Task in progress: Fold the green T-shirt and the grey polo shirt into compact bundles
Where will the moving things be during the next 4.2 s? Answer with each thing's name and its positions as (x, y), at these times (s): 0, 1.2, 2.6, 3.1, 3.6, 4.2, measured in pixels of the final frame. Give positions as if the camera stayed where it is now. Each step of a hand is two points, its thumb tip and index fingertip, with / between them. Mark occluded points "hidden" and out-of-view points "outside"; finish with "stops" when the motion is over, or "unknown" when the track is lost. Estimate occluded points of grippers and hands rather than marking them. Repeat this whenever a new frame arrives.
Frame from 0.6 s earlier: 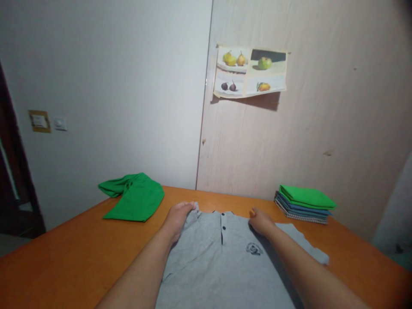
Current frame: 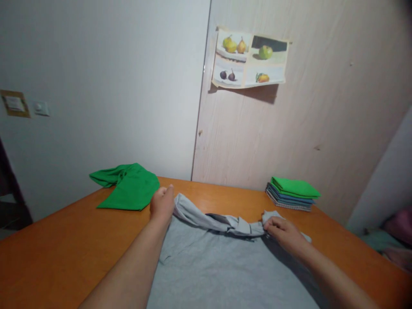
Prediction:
grey polo shirt: (225, 268) (231, 286) (230, 283) (229, 284) stops
left hand: (172, 185)/(171, 196) (228, 235)/(231, 232) (233, 231)/(230, 230) (232, 230)/(230, 230) (226, 232)/(227, 235) (234, 235)/(230, 230)
right hand: (266, 224)/(269, 230) (242, 226)/(241, 234) (238, 230)/(236, 234) (239, 228)/(237, 234) stops

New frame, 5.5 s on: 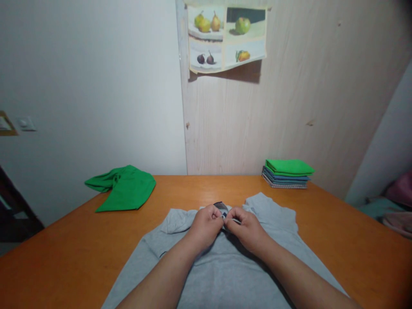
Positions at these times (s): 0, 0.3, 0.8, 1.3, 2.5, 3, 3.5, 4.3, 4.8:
left hand: (222, 221)/(221, 222) (222, 220)/(221, 221) (221, 220)/(221, 222) (226, 221)/(226, 222) (223, 213)/(222, 208) (221, 219)/(222, 217) (225, 224)/(222, 224) (224, 223)/(223, 219) (225, 219)/(222, 220)
right hand: (228, 221)/(228, 225) (227, 219)/(228, 224) (227, 221)/(229, 226) (231, 215)/(232, 221) (240, 206)/(241, 208) (241, 208)/(236, 207) (239, 210)/(238, 210) (242, 210)/(240, 201) (231, 217)/(230, 222)

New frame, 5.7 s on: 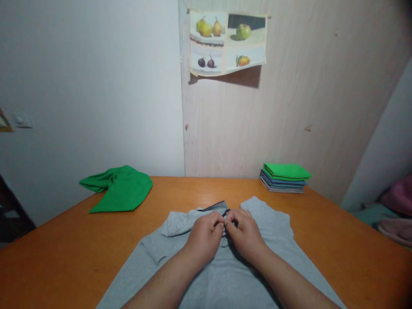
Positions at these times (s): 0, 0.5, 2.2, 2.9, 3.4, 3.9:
left hand: (222, 224)/(228, 229) (221, 231)/(227, 235) (184, 201)/(183, 207) (174, 190)/(175, 190) (187, 204)/(178, 207) (175, 197)/(177, 201)

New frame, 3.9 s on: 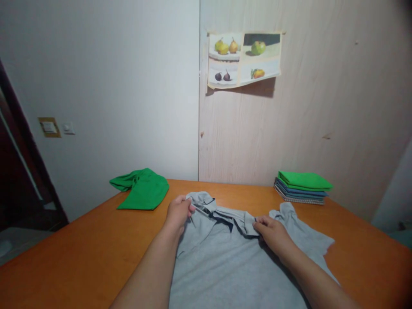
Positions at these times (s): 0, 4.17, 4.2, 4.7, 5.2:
left hand: (191, 199)/(193, 203) (213, 218)/(206, 210) (214, 217)/(206, 209) (241, 250)/(243, 236) (242, 252)/(243, 238)
right hand: (254, 223)/(258, 230) (283, 210)/(280, 208) (280, 210)/(278, 208) (265, 215)/(263, 219) (253, 221)/(251, 219)

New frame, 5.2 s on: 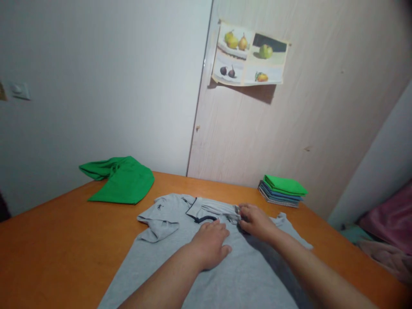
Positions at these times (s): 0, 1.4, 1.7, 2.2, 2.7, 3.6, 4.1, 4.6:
grey polo shirt: (220, 259) (217, 255) (218, 256) (215, 250) (209, 248) (205, 241) (204, 244) (207, 243)
left hand: (231, 251)/(231, 237) (233, 250)/(233, 236) (234, 250)/(233, 236) (230, 249)/(231, 236) (199, 194)/(199, 199) (195, 183)/(195, 187) (191, 186)/(193, 188) (200, 206)/(195, 200)
right hand: (241, 221)/(240, 218) (233, 187)/(233, 187) (236, 192)/(237, 193) (229, 202)/(229, 199) (228, 202)/(226, 199) (226, 202)/(223, 199) (227, 202)/(224, 199) (239, 199)/(236, 196)

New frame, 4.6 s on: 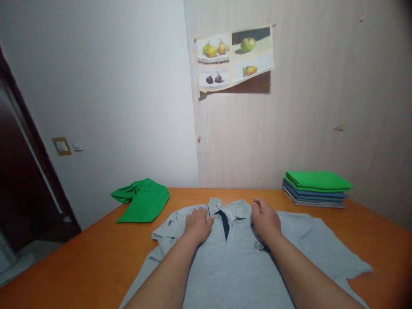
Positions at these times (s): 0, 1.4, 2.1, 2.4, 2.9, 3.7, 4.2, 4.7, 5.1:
grey polo shirt: (229, 259) (233, 265) (232, 274) (232, 274) (232, 274) (232, 274) (232, 274) (232, 287) (234, 287)
left hand: (212, 218)/(209, 212) (227, 228)/(226, 219) (227, 228)/(225, 219) (225, 228)/(225, 219) (224, 238)/(222, 226) (226, 246)/(219, 238) (228, 242)/(223, 234) (218, 238)/(223, 237) (231, 246)/(231, 248)
right hand: (255, 206)/(252, 202) (240, 224)/(240, 210) (238, 225)/(240, 216) (237, 224)/(239, 215) (241, 234)/(243, 223) (240, 241)/(240, 230) (241, 239)/(242, 226) (243, 238)/(242, 230) (242, 238)/(240, 243)

